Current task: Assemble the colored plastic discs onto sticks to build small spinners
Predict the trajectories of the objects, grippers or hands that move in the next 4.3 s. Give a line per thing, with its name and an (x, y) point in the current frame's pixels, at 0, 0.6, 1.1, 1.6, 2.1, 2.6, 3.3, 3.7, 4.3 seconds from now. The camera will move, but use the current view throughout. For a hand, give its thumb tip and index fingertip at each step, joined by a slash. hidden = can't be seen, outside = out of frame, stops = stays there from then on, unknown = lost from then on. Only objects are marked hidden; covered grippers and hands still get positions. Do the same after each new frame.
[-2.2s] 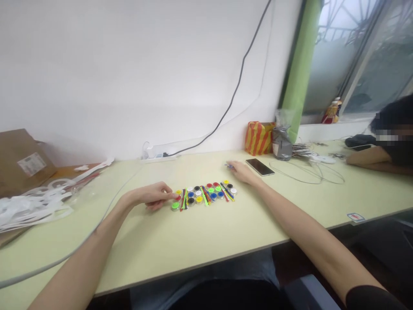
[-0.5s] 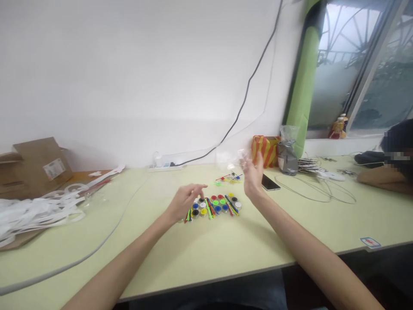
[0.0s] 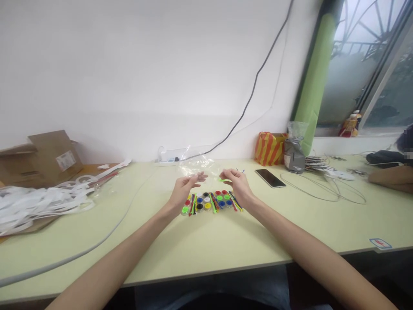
clear plastic bag: (201, 167) (208, 176) (188, 165) (196, 167) (195, 166) (201, 166) (208, 162) (208, 163) (202, 163)
left hand: (200, 174)/(207, 178) (200, 175)/(207, 179) (202, 178)/(201, 166) (203, 178)/(200, 178) (199, 175)/(200, 175) (207, 181)/(204, 181) (204, 183)/(202, 185) (200, 179)/(200, 182) (192, 174)/(192, 178)
right hand: (224, 169)/(221, 173) (227, 169)/(225, 172) (216, 179)/(218, 179) (216, 180)/(217, 184) (218, 176)/(214, 175) (219, 174)/(219, 179) (222, 173)/(221, 177) (221, 174)/(220, 180) (224, 172)/(220, 179)

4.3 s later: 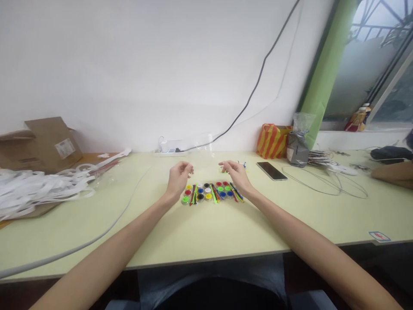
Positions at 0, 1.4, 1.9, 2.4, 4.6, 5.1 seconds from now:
clear plastic bag: (203, 153) (184, 166) stops
green plastic disc: (228, 171) (228, 171) (228, 171) (228, 171) hidden (206, 164)
left hand: (193, 165)/(192, 168) (180, 175)/(182, 171) (181, 175)/(181, 171) (181, 175)/(181, 170) (182, 176)/(182, 169) (212, 174)/(212, 172)
right hand: (225, 163)/(221, 170) (230, 170)/(226, 170) (232, 183)/(232, 183) (235, 187)/(233, 180) unknown

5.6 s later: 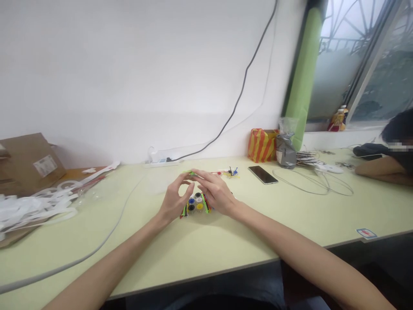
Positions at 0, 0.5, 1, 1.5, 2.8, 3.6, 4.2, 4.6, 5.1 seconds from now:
green plastic disc: (192, 174) (189, 175) (190, 175) (192, 177) (201, 186) stops
green plastic stick: (196, 175) (191, 175) (191, 176) (193, 178) (202, 185) stops
left hand: (194, 183)/(195, 173) (189, 180)/(192, 173) (190, 180)/(193, 173) (194, 182)/(196, 177) (201, 193)/(203, 189) (200, 189)/(200, 187) stops
right hand: (199, 186)/(187, 176) (198, 190)/(187, 176) (199, 189)/(187, 178) (204, 190)/(189, 186) (202, 189)/(203, 191) stops

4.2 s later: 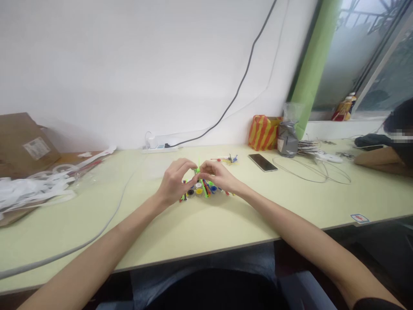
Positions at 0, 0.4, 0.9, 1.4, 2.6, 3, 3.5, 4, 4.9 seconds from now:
green plastic disc: (197, 171) (196, 170) (197, 170) (197, 170) (199, 170) (201, 175) (199, 173) (199, 178) (230, 159)
green plastic stick: (199, 170) (199, 170) (200, 170) (199, 170) (201, 166) (203, 168) (202, 165) (204, 165) (227, 159)
left hand: (198, 174)/(197, 171) (197, 173)/(198, 170) (197, 173)/(198, 171) (198, 173)/(198, 171) (201, 174)/(201, 166) (202, 177)/(203, 176) (201, 176)/(198, 176) (199, 181)/(200, 183) (197, 174)/(199, 162)
right hand: (197, 177)/(201, 175) (199, 175)/(202, 173) (199, 176)/(203, 174) (199, 176)/(204, 174) (200, 171)/(204, 169) (202, 172)/(208, 174) (200, 172)/(204, 173) (204, 171)/(207, 175) (227, 164)/(231, 165)

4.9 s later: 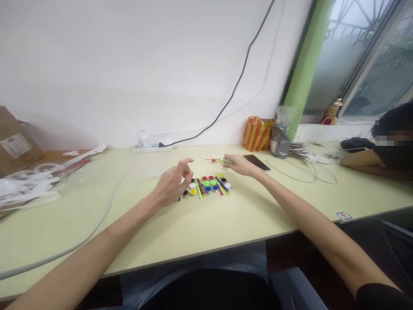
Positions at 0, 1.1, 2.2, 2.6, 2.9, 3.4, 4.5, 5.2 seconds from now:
green plastic disc: (225, 160) (230, 168) (227, 175) stops
green plastic stick: (222, 159) (234, 168) (238, 168) (235, 171) (235, 172) (238, 177) stops
red plastic disc: (214, 160) (214, 160) (214, 160) (214, 160) (214, 160) (214, 160) (214, 160) (199, 168)
red plastic stick: (210, 159) (210, 159) (210, 159) (210, 159) (210, 159) (210, 159) (210, 159) (196, 162)
right hand: (222, 164)/(225, 165) (229, 174)/(230, 173) (232, 170)/(233, 171) (231, 175)/(229, 174) (233, 173)/(232, 173) (237, 178)/(238, 178) (224, 160)/(220, 159) (199, 172)/(200, 169)

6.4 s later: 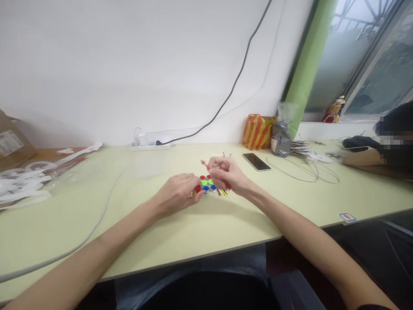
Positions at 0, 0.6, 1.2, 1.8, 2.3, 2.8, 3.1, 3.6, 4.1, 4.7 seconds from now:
red plastic disc: (198, 188) (191, 182) (192, 181) (196, 183) (231, 171) (229, 176) stops
red plastic stick: (206, 165) (240, 181) (237, 183) stops
left hand: (201, 188)/(195, 193) (196, 183)/(191, 186) (198, 185)/(193, 185) (201, 189)/(197, 179) (190, 176)/(193, 165) stops
right hand: (208, 172)/(211, 175) (235, 176)/(240, 180) (233, 173)/(237, 178) (195, 186)/(196, 184) (231, 171)/(231, 172) (231, 177)/(229, 178) (230, 178)/(229, 178) (235, 172)/(231, 173) (234, 172)/(228, 173) (235, 170)/(229, 171)

